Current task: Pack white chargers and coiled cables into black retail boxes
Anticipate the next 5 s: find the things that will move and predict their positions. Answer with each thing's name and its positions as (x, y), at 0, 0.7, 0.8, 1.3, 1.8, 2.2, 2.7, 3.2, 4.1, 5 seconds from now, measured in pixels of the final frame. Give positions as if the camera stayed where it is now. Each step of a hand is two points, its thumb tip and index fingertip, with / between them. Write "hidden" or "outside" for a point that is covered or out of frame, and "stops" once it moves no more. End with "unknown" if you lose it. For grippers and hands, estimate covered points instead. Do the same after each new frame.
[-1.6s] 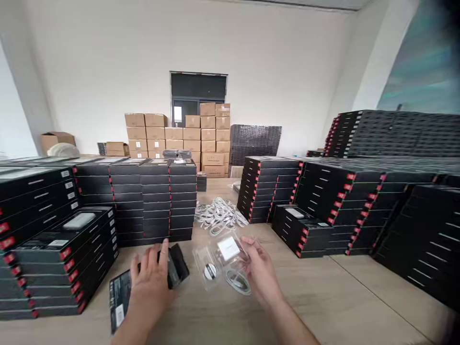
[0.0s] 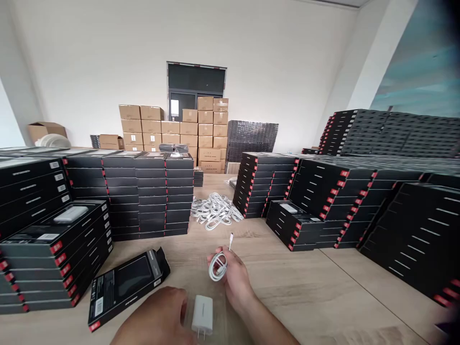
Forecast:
clear tray with white charger: (202, 321) (194, 248) (196, 246) (192, 244) (194, 248) (194, 255) (183, 253) (194, 262) (198, 270) (181, 271)
coiled white cable: (218, 265) (218, 257) (214, 261) (200, 262) (201, 267) (198, 276) (192, 273) (201, 280) (202, 292) (184, 292)
left hand: (190, 344)/(187, 322) (195, 257)/(185, 244) (195, 258)/(184, 242) (195, 255)/(184, 242) (196, 258)/(190, 244) (195, 263)/(194, 249) (189, 256)/(187, 240) (200, 264)/(196, 242) (205, 277)/(205, 248) (184, 275)/(186, 245)
right hand: (223, 245)/(219, 252) (232, 240)/(220, 237) (224, 244)/(214, 237) (207, 250)/(201, 240) (207, 257)/(204, 239) (202, 265)/(199, 248) (209, 251)/(210, 246) (210, 252)/(215, 257) (212, 256)/(203, 249) (200, 278)/(191, 246)

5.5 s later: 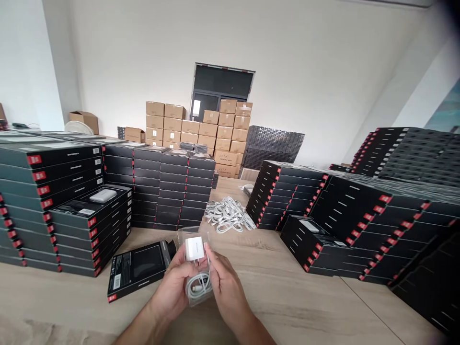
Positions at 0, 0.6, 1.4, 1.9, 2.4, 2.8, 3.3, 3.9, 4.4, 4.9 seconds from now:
black retail box: (139, 267) (139, 267) (139, 267) (139, 267) (139, 267) (139, 267) (139, 267) (143, 265) (168, 274) (165, 264)
clear tray with white charger: (195, 265) (192, 259) (215, 285) (209, 286) (209, 280) (209, 279) (207, 281) (216, 267) (218, 245) (213, 247)
coiled white cable: (198, 286) (194, 278) (211, 306) (205, 308) (208, 305) (209, 303) (206, 305) (210, 278) (204, 247) (201, 253)
left hand: (199, 271)/(200, 244) (192, 268)/(198, 239) (191, 254)/(180, 227) (216, 275)/(217, 264) (214, 278)/(215, 257) (217, 280)/(217, 254) (210, 278)/(212, 256) (169, 268)/(171, 251) (188, 284)/(197, 247) (188, 271)/(197, 231)
right hand: (213, 265)/(206, 242) (208, 270)/(205, 244) (231, 257)/(227, 246) (226, 264)/(222, 241) (225, 257)/(223, 234) (221, 257)/(225, 237) (226, 251)/(221, 237) (239, 250)/(237, 243) (240, 248)/(244, 236) (238, 248)/(238, 234)

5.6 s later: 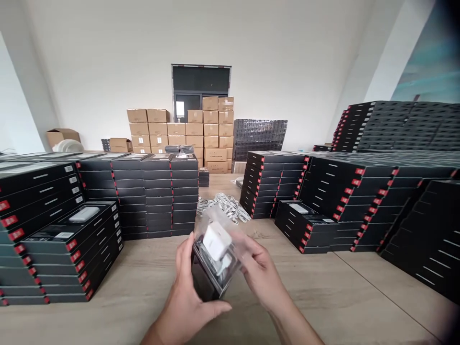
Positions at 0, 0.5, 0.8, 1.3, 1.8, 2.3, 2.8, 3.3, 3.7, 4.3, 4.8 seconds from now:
black retail box: (210, 271) (206, 275) (206, 281) (205, 285) (208, 263) (108, 194) (82, 208) (70, 213) stops
clear tray with white charger: (218, 246) (205, 277) (205, 279) (204, 286) (207, 258) hidden hidden hidden hidden hidden hidden
coiled white cable: (223, 265) (217, 279) (217, 280) (218, 288) (212, 267) hidden hidden hidden hidden hidden hidden
black retail box: (305, 213) (305, 213) (305, 213) (305, 213) (305, 213) (305, 213) (305, 213) (305, 213) (299, 212) (189, 258) (185, 256)
left hand: (221, 294)/(190, 234) (201, 266)/(190, 244) (188, 261)/(189, 259) (187, 264)/(195, 264) (215, 294)/(201, 239) (107, 223)/(106, 188) (54, 241)/(94, 230) (197, 278)/(209, 271) (211, 268)/(213, 267) (180, 242)/(185, 241) (190, 247)/(166, 224)
right hand: (234, 244)/(225, 231) (230, 253)/(230, 243) (225, 263)/(226, 264) (223, 265)/(216, 267) (226, 247)/(223, 241) (215, 257)/(209, 253) (217, 262)/(209, 261) (227, 272)/(214, 263) (293, 224)/(290, 208) (197, 299)/(189, 256) (187, 289)/(184, 261)

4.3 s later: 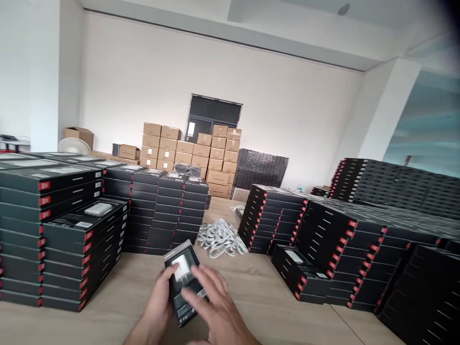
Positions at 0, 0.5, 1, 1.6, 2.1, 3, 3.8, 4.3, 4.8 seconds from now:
black retail box: (185, 282) (183, 280) (178, 299) (175, 289) (130, 305) (127, 308) stops
clear tray with white charger: (182, 269) hidden hidden hidden (214, 302) (203, 344) stops
coiled white cable: hidden hidden hidden hidden hidden (203, 278) (205, 287) (206, 287) (215, 291)
left hand: (182, 263)/(186, 263) (194, 270)/(173, 242) (191, 320)/(216, 281) (185, 303)/(203, 265) (158, 300)/(167, 259) (203, 281)/(203, 285) (209, 289)/(212, 291) (203, 283)/(202, 282) (207, 284)/(215, 306)
right hand: (195, 326)/(192, 280) (184, 314)/(184, 284) (207, 308)/(202, 280) (207, 289)/(199, 289) (230, 276)/(230, 283) (206, 281)/(211, 283) (226, 269)/(222, 273) (224, 269)/(222, 272) (233, 266)/(233, 274)

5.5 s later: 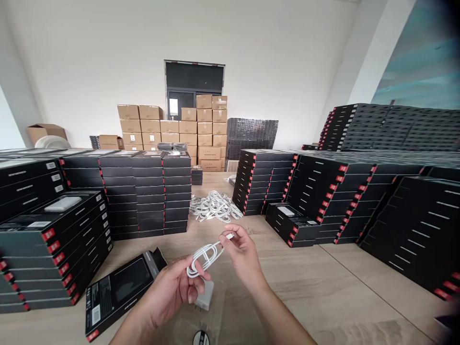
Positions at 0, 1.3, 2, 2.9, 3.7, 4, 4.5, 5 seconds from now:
clear tray with white charger: (203, 310) (203, 310) (203, 310) (203, 310) (202, 309) (213, 279) (194, 243) (187, 239)
coiled white cable: (205, 260) (195, 263) (191, 266) (190, 277) (235, 258) (235, 255) (206, 261) (196, 256)
left hand: (195, 253)/(203, 271) (200, 254)/(203, 261) (199, 260)/(201, 267) (198, 270)/(200, 270) (182, 311)/(182, 301) (200, 284)/(199, 288) (198, 255)/(193, 244) (187, 251)/(183, 238)
right hand: (221, 235)/(225, 229) (200, 253)/(197, 253) (200, 252)/(193, 249) (202, 253)/(195, 255) (236, 225)/(235, 241) (234, 230)/(233, 229) (216, 244)/(210, 229) (210, 244)/(205, 229)

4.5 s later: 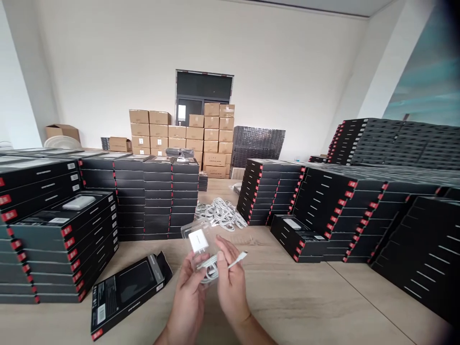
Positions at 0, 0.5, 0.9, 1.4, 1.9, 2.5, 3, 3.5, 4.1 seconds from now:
clear tray with white charger: (200, 250) (194, 245) (196, 250) (189, 248) (189, 252) (192, 254) (200, 262) (196, 260) (193, 259)
coiled white cable: (211, 269) (201, 263) (203, 268) (198, 269) (200, 268) (202, 271) (207, 282) (204, 278) (202, 277)
left hand: (204, 263)/(198, 251) (194, 257)/(189, 245) (203, 261)/(200, 252) (196, 258)/(192, 238) (197, 258)/(189, 236) (200, 261)/(193, 235) (208, 267)/(203, 241) (203, 259)/(197, 240) (201, 257)/(195, 239)
right hand: (221, 252)/(216, 238) (216, 252)/(211, 237) (208, 257)/(203, 243) (214, 252)/(210, 243) (211, 253)/(215, 258) (219, 247)/(216, 245) (214, 252)/(213, 248) (214, 252)/(212, 244) (209, 251)/(207, 250)

